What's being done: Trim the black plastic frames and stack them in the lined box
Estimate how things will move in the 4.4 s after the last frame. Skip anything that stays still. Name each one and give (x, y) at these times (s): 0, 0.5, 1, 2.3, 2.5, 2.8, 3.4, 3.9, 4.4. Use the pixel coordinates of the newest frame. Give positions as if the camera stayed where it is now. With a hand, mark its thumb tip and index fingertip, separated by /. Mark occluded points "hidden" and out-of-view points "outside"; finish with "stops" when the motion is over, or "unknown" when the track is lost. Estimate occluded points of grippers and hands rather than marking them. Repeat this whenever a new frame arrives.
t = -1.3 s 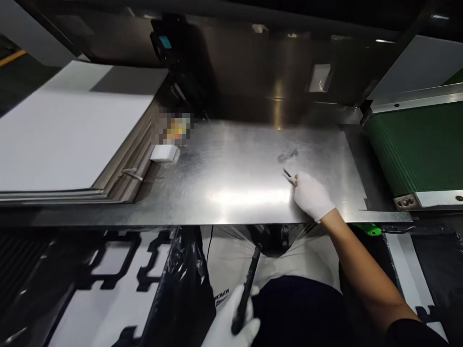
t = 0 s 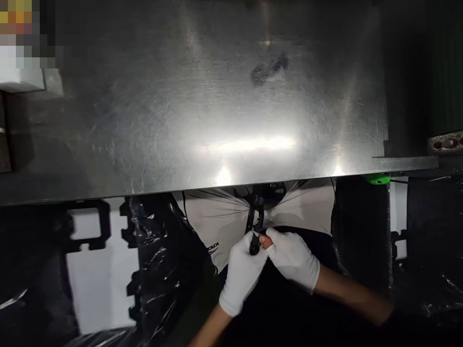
black plastic frame: (256, 224) (244, 235) (244, 235) (243, 242) (240, 248) (240, 245) (241, 247) (249, 244) (187, 179)
metal utility knife: (268, 239) (286, 247) (278, 254) (290, 241) (278, 244) (274, 240) (283, 242) (267, 261) (332, 180)
left hand: (268, 241)/(263, 251) (269, 247)/(258, 246) (266, 249)/(257, 255) (224, 231)/(258, 252) (218, 234)/(257, 252) (218, 236)/(256, 250) (218, 244)/(257, 254) (222, 241)/(259, 250) (191, 263)/(205, 229)
right hand: (262, 238)/(265, 245) (280, 245)/(288, 258) (272, 253)/(280, 260) (283, 241)/(293, 253) (270, 247)/(278, 256) (265, 244)/(275, 253) (272, 247)/(273, 251) (268, 259)/(243, 256) (333, 189)/(316, 178)

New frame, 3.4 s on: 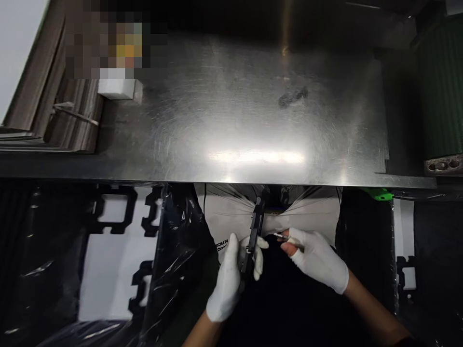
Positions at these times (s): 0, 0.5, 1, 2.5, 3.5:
black plastic frame: (254, 238) (260, 238) (234, 167) (266, 135) (251, 162)
metal utility knife: (291, 240) (275, 256) (339, 186) (307, 147) (328, 146)
left hand: (234, 232)/(266, 249) (238, 230)/(267, 247) (234, 222)/(242, 203) (257, 167)/(261, 158) (232, 237)/(224, 211)
right hand: (281, 243)/(281, 248) (275, 256)/(253, 249) (339, 190)/(324, 184) (310, 148)/(307, 150) (317, 154)/(281, 167)

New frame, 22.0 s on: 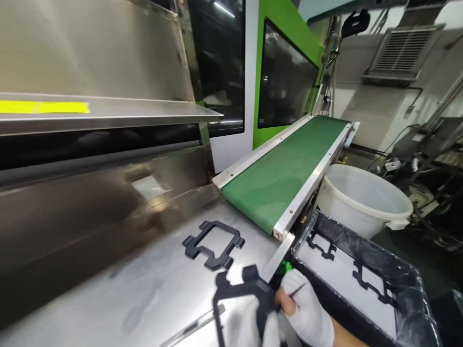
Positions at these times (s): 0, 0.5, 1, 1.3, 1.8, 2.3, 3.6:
black plastic frame: (244, 308) outside outside outside outside outside outside
metal utility knife: (192, 328) (192, 328) (182, 342) (204, 319) outside outside outside
thin black plastic sprue: (297, 291) (359, 177) hidden hidden hidden hidden hidden
right hand: (282, 301)/(278, 307) (368, 184)/(367, 188) (187, 343)/(189, 331) (208, 334)/(205, 336) outside outside outside

